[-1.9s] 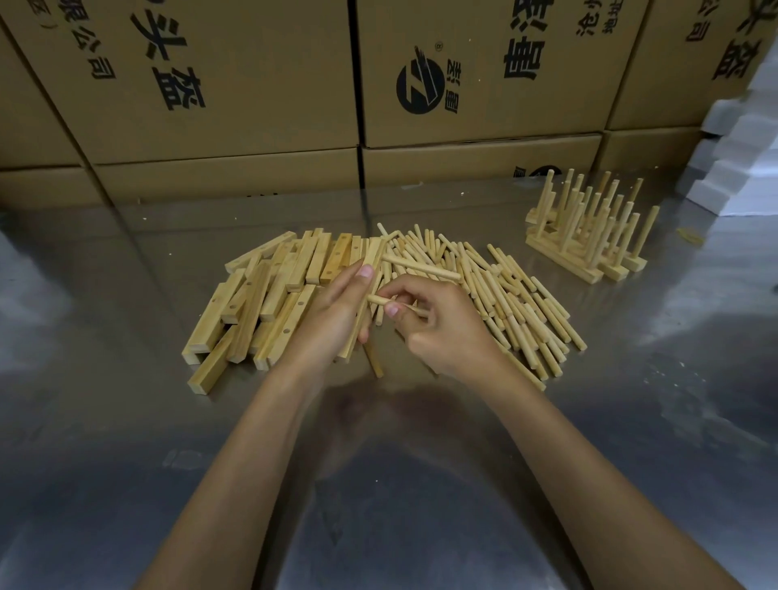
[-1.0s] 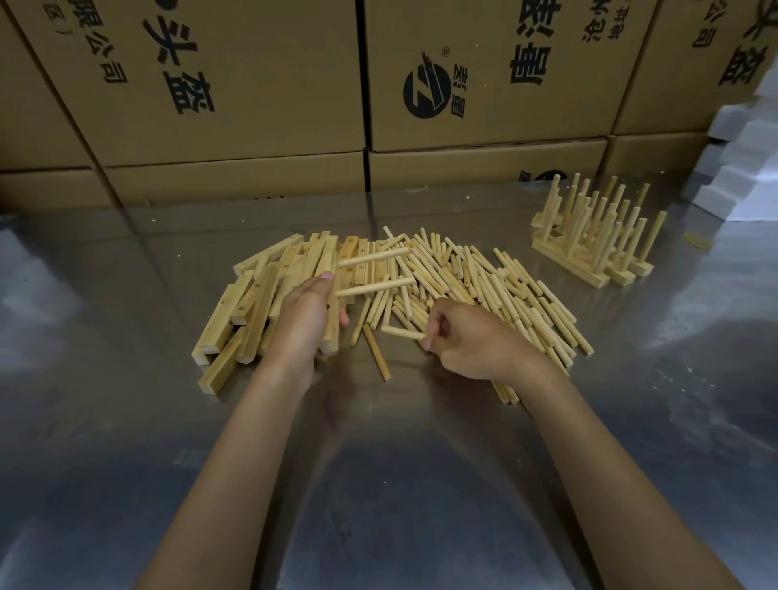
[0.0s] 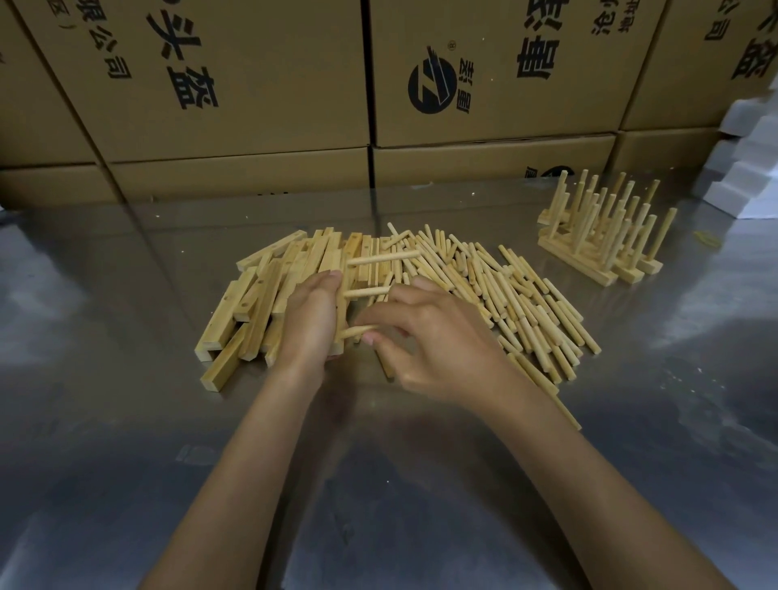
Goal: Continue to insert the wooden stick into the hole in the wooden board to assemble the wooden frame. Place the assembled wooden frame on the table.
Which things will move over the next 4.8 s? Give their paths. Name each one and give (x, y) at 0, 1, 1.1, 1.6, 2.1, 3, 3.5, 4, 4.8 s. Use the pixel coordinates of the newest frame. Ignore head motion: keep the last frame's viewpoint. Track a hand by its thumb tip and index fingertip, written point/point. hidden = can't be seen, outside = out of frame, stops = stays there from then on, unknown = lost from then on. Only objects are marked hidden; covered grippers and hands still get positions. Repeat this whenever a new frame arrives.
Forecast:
wooden board with holes: (342, 307) (343, 284) (344, 284) (345, 278) (356, 277) (581, 279) (575, 274) (570, 272) (565, 264)
round wooden stick: (384, 257) (394, 244) (395, 244) (386, 227) (333, 213) (564, 233) (543, 229) (555, 224) (550, 220)
round wooden stick: (379, 291) (389, 287) (390, 286) (390, 274) (372, 230) (592, 243) (572, 244) (583, 237) (582, 228)
round wooden stick: (374, 328) (378, 332) (378, 331) (391, 321) (409, 241) (621, 254) (596, 270) (613, 252) (614, 245)
left hand: (332, 270)/(340, 268) (335, 254)/(332, 239) (336, 254)/(335, 238) (332, 249)/(338, 242) (344, 255)/(361, 270) (383, 283)/(376, 272) (375, 282)/(369, 272) (367, 281)/(362, 271) (353, 278)/(350, 269)
right hand: (368, 331)/(354, 322) (365, 326)/(359, 338) (367, 325)/(361, 337) (383, 297)/(386, 309) (380, 288)/(382, 291) (589, 280)/(598, 293) (588, 284)/(607, 293) (600, 276)/(606, 280) (600, 274)/(610, 270)

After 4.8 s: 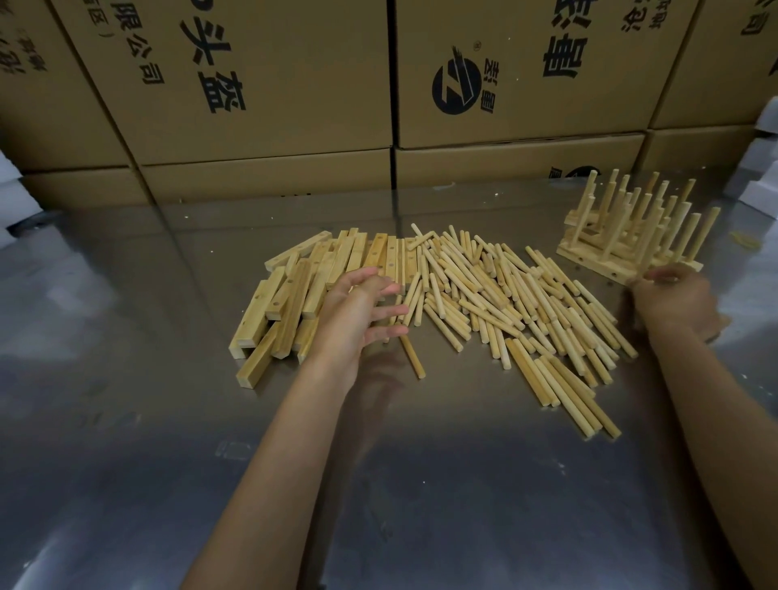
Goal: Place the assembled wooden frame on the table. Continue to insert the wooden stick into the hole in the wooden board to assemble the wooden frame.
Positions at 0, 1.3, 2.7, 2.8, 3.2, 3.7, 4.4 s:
wooden board with holes: hidden (393, 280) (372, 328) (377, 329) (380, 330) (390, 335) (395, 339)
round wooden stick: hidden hidden (442, 293) (445, 297) (446, 296) (455, 294) (458, 299)
left hand: (385, 278)/(380, 269) (385, 284)/(379, 302) (384, 268)/(414, 286) (398, 269)/(425, 293) (402, 276)/(422, 260) (409, 277)/(435, 267) (417, 282)/(434, 268)
right hand: (635, 276)/(644, 272) (415, 303)/(408, 305) (442, 294)/(438, 296) (441, 298)/(437, 300) (440, 300)/(437, 292) (450, 293)/(447, 295) (449, 296)/(445, 304)

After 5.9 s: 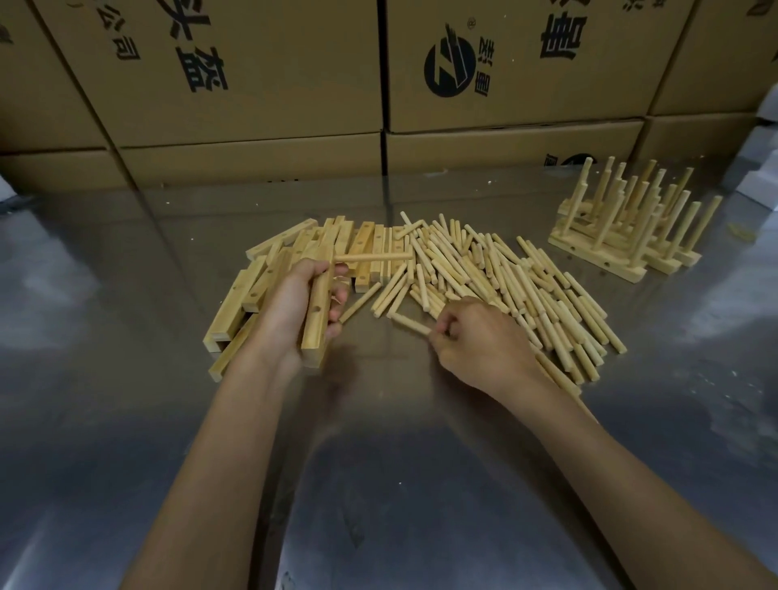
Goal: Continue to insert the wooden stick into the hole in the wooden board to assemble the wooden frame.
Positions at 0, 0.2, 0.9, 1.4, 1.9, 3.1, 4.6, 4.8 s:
wooden board with holes: (319, 307) (320, 300) (353, 305) (365, 309) (377, 315) (366, 302) (345, 302) (340, 303)
round wooden stick: (373, 257) (364, 241) (414, 254) (428, 253) (436, 261) (400, 242) (367, 236) (376, 252)
round wooden stick: (419, 327) (422, 299) (398, 297) (410, 298) (424, 304) (411, 280) (377, 260) (382, 283)
left hand: (325, 266)/(350, 272) (320, 258)/(345, 265) (362, 259)/(391, 275) (376, 260)/(405, 276) (385, 262)/(390, 263) (360, 250)/(369, 262) (339, 262)/(357, 279) (338, 263)/(355, 277)
right hand: (436, 330)/(438, 335) (439, 310)/(436, 305) (408, 305)/(396, 288) (409, 301)/(399, 289) (410, 304)/(398, 306) (421, 279)/(430, 290) (429, 322)/(446, 319) (436, 330)/(456, 329)

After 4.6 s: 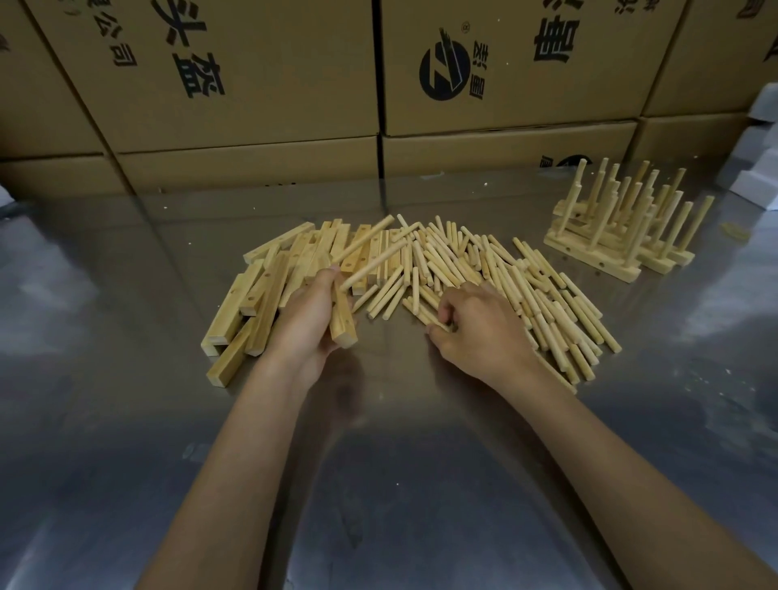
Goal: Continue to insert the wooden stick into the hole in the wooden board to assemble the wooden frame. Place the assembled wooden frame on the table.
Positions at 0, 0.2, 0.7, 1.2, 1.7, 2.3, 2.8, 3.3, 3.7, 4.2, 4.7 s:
wooden board with holes: (342, 304) (337, 306) (341, 300) (338, 293) (340, 283) (347, 272) (417, 248) (591, 267) stops
round wooden stick: (363, 238) (372, 255) (363, 233) (380, 241) (382, 227) (343, 193) (387, 178) (570, 212) stops
round wooden stick: (373, 263) (379, 285) (374, 261) (384, 278) (387, 270) (377, 228) (436, 197) (604, 227) (602, 226) stops
round wooden stick: hidden (443, 326) (429, 300) (383, 315) (390, 319) (412, 267) (483, 224) (642, 243) (637, 249) stops
wooden board with holes: hidden hidden hidden hidden hidden hidden hidden hidden hidden (332, 302) (361, 322)
left hand: (335, 265)/(354, 281) (335, 266)/(352, 280) (325, 256)/(350, 272) (329, 253)/(353, 264) (327, 246)/(351, 253) (325, 240)/(339, 243) (389, 260)/(364, 241) (389, 268)/(378, 255) (362, 286)/(361, 264) (331, 314)/(330, 306) (361, 325)/(364, 295)
right hand: (426, 323)/(443, 320) (433, 332)/(453, 331) (438, 307)/(443, 304) (401, 321)/(386, 313) (396, 316)/(388, 325) (382, 314)/(388, 311) (458, 274)/(459, 271) (616, 280)/(630, 283) (615, 289)/(631, 293) (510, 282)/(511, 302) (438, 302)/(454, 326)

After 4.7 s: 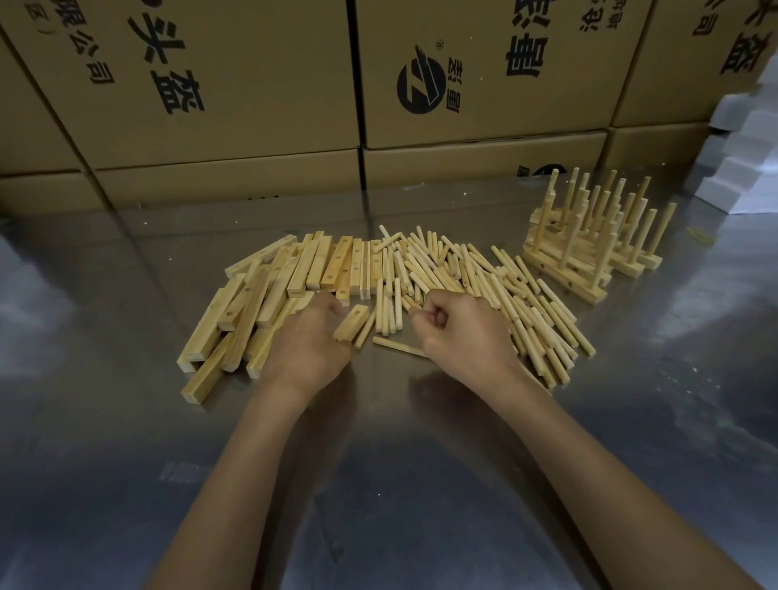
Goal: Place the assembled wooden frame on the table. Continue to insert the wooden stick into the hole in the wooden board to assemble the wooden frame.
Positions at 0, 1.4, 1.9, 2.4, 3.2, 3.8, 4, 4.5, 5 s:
wooden board with holes: (343, 333) (338, 336) (345, 338) (361, 342) (308, 329) (338, 333) (339, 337) (353, 328) (344, 331)
round wooden stick: hidden (410, 298) (413, 302) (427, 311) (352, 267) (398, 274) (396, 277) (415, 274) (401, 268)
round wooden stick: (407, 349) (407, 349) (407, 349) (407, 349) (399, 394) (386, 320) (385, 325) (400, 307) (390, 324)
left hand: (343, 337)/(345, 307) (348, 291)/(366, 284) (375, 294)/(386, 264) (385, 300)/(394, 263) (305, 277)/(310, 267) (346, 287)/(354, 273) (346, 286)/(352, 271) (359, 278)/(369, 254) (350, 284)/(363, 259)
right hand: (417, 311)/(433, 335) (413, 311)/(403, 293) (406, 302)/(390, 284) (408, 303)/(394, 305) (386, 401)/(404, 393) (380, 329)/(372, 324) (379, 332)/(373, 325) (399, 308)/(397, 314) (383, 328)/(379, 329)

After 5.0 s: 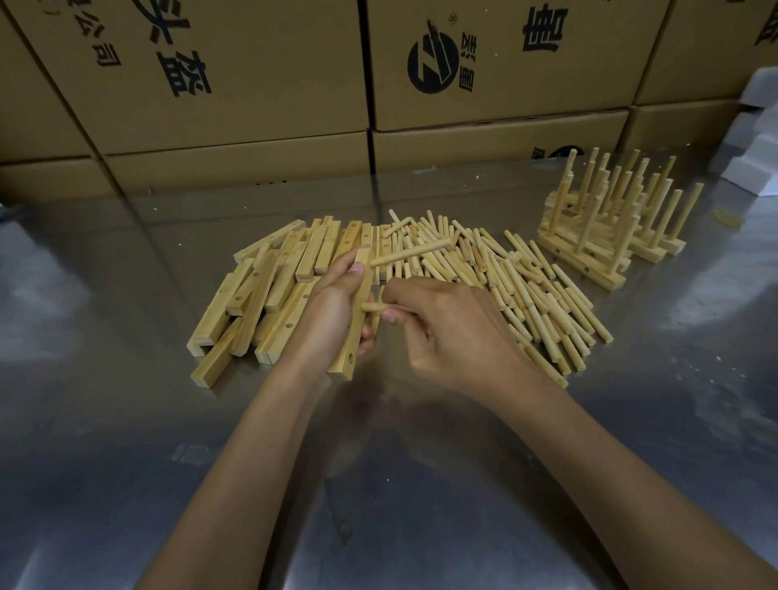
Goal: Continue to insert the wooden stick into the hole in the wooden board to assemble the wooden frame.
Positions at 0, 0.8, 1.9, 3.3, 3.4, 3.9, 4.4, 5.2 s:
wooden board with holes: (353, 316) (360, 317) (382, 334) (332, 302) (334, 302) (329, 292) (344, 292) (349, 280)
round wooden stick: (411, 252) (422, 271) (450, 305) (370, 226) (376, 229) (369, 233) (384, 231) (347, 202)
round wooden stick: (399, 309) (407, 316) (438, 349) (373, 263) (379, 269) (377, 272) (390, 273) (383, 239)
round wooden stick: hidden hidden hidden (369, 321) (372, 321) (372, 324) (385, 326) (425, 274)
left hand: (359, 268)/(372, 243) (370, 268)/(375, 239) (406, 285)/(418, 260) (331, 252)/(348, 266) (336, 251)/(355, 259) (323, 249)/(331, 246) (335, 254)/(340, 245) (337, 256)/(334, 245)
right hand: (392, 312)/(388, 314) (385, 308)/(385, 327) (426, 271)/(417, 305) (373, 328)/(351, 320) (379, 323)/(355, 313) (373, 325)/(351, 316) (378, 325)/(363, 328) (383, 299)/(383, 302)

